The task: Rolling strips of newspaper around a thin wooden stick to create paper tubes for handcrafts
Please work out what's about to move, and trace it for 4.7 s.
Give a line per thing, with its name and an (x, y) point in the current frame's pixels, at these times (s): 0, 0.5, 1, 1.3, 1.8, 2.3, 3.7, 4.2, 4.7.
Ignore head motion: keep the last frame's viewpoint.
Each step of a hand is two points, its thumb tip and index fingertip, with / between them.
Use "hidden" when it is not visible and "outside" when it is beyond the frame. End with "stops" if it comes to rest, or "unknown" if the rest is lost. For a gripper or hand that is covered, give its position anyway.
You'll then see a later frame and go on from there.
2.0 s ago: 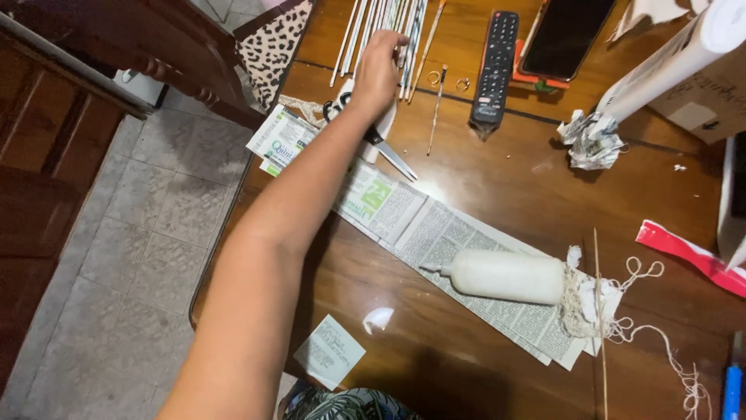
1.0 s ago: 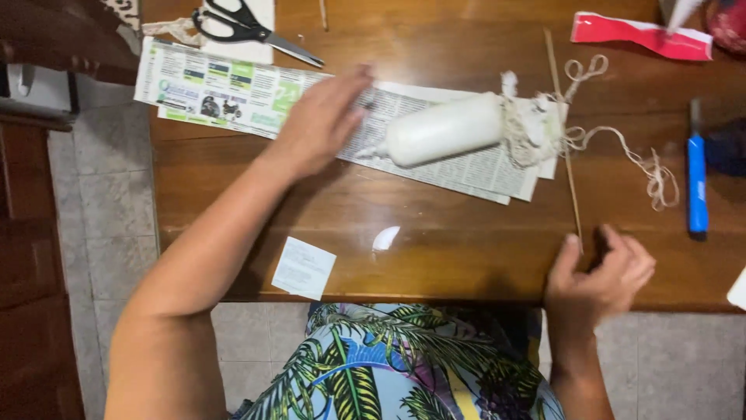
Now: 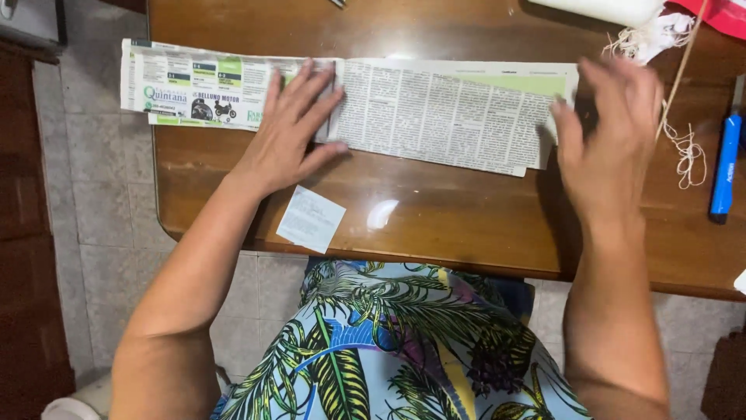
newspaper strip with green adverts: (336, 105) (333, 95) (334, 84) (291, 158) (277, 174) (274, 175) (270, 173) stops
thin wooden stick: (681, 64) (681, 64) (681, 64) (681, 64) (681, 64) (681, 64) (681, 64) (597, 139) (538, 145)
left hand: (345, 145)/(344, 87) (344, 132)/(354, 107) (339, 130)/(336, 117) (296, 197)/(294, 192) (408, 214)/(404, 170) (411, 232)/(408, 171) (400, 220)/(403, 172) (403, 220)/(395, 168) (411, 219)/(365, 182)
right hand: (557, 98)/(584, 63) (521, 131)/(563, 95) (540, 118)/(562, 74) (483, 170)/(498, 143) (451, 186)/(469, 151) (441, 217)/(455, 172) unknown

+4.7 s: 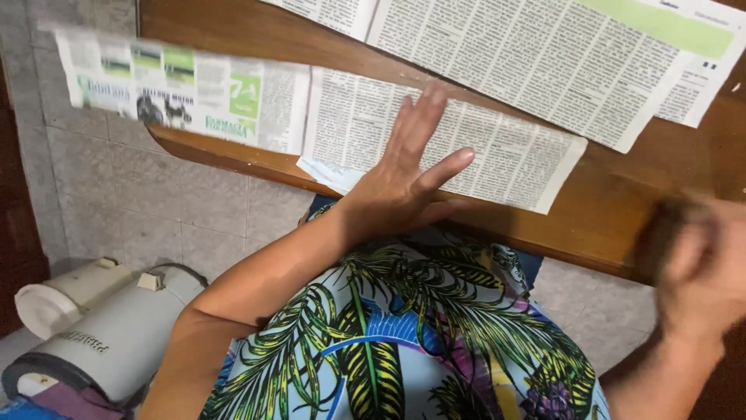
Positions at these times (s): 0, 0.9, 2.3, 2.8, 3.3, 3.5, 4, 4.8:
newspaper strip with green adverts: (308, 111) (310, 120) (309, 115) (306, 112) (306, 113) (306, 113) (296, 113) (300, 144)
thin wooden stick: outside (594, 187) (523, 173) (505, 175) (421, 169) (401, 168) (395, 166) (424, 170)
left hand: (477, 203)/(463, 157) (458, 195)/(467, 193) (467, 191)/(474, 185) (453, 189)/(462, 192) (459, 203)/(463, 191) (451, 196)/(458, 188) (451, 200)/(455, 192) (443, 241)/(444, 236)
right hand: (705, 223)/(688, 202) (553, 199)/(555, 193) (530, 192)/(541, 190) (533, 187)/(532, 191) (523, 195)/(536, 194) (524, 202)/(543, 192) (575, 202)/(580, 198) (481, 191)/(490, 185)

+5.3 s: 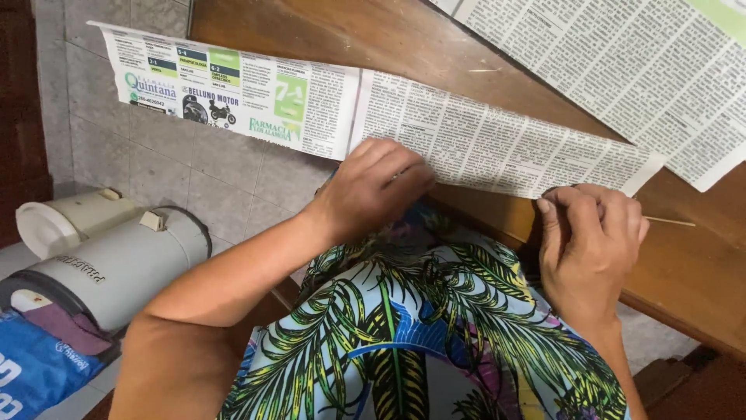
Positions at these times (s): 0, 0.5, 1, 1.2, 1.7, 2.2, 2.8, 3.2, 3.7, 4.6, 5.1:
newspaper strip with green adverts: (356, 113) (354, 115) (353, 113) (349, 115) outside (346, 58) (380, 42) (380, 44) (332, 57) (344, 77) (347, 75)
thin wooden stick: (554, 201) (546, 199) (555, 199) (551, 179) (740, 246) (684, 168) (614, 71) (605, 115) (537, 187) (538, 212) (543, 212)
left hand: (429, 185)/(427, 179) (433, 194)/(434, 177) (410, 139)/(389, 165) (338, 135)/(339, 46) outside (325, 55)/(307, 43) (311, 46)/(326, 45) (350, 81)/(358, 93) (217, 46)/(148, 48) (516, 202)/(510, 203) (511, 199)/(519, 195)
right hand: (545, 199)/(555, 197) (520, 191)/(541, 200) (634, 215)/(647, 206) (664, 229)/(667, 228) (732, 260)/(741, 245) (631, 226)/(628, 207) (585, 221)/(576, 208) (584, 213)/(583, 206) (572, 212)/(567, 205) (563, 232)/(571, 225) (573, 218)/(574, 217)

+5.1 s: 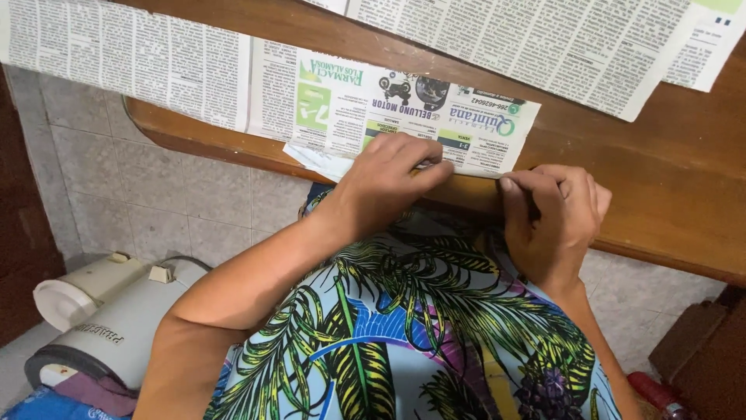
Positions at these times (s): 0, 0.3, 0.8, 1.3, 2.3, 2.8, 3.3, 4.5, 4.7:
newspaper strip with green adverts: (249, 84) (248, 85) (245, 112) (268, 86) (272, 86) (268, 93) (265, 97) stops
thin wooden stick: (478, 175) (477, 172) (482, 176) (497, 166) (470, 160) (466, 160) stops
left hand: (446, 169)/(451, 164) (433, 177)/(450, 164) (426, 189)/(448, 174) (443, 164)/(472, 161) (464, 167)/(467, 166) (454, 161)/(460, 163) (445, 154)/(432, 154) (451, 155)/(437, 156) (451, 159)/(440, 160)
right hand: (507, 174)/(509, 173) (505, 177)/(510, 182) (595, 179)/(593, 174) (591, 170)/(589, 165) (501, 176)/(506, 164) (490, 162)/(497, 160) (481, 158)/(502, 162) (462, 158)/(483, 158) (507, 154)/(526, 157)

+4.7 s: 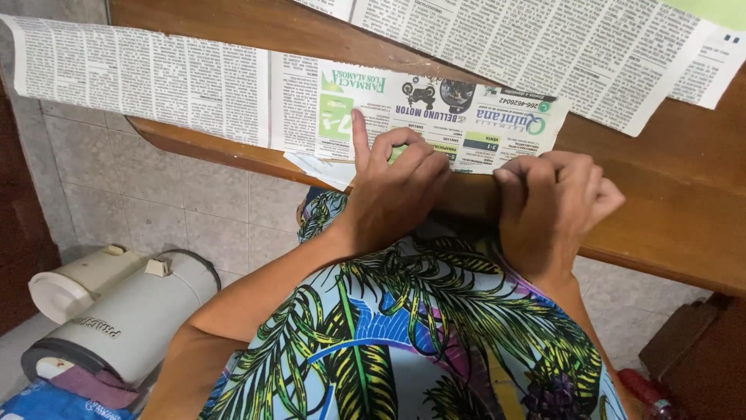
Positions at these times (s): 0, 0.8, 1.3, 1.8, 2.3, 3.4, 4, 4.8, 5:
thin wooden stick: (464, 171) (457, 170) (464, 169) (471, 167) (475, 160) (475, 142) (477, 135) (472, 128) (473, 129)
left hand: (452, 166)/(441, 167) (441, 182)/(444, 165) (443, 178)/(443, 163) (465, 190)/(436, 124) (458, 179)/(426, 112) (411, 136)/(381, 79) (405, 130)/(366, 71) (405, 121)/(348, 56) (397, 121)/(347, 54)
right hand: (508, 164)/(526, 168) (513, 158)/(524, 184) (458, 190)/(472, 169) (450, 191)/(469, 162) (450, 183)/(465, 154) (434, 178)/(461, 133) (429, 169)/(453, 131) (405, 188)/(448, 120) (404, 187)/(436, 125)

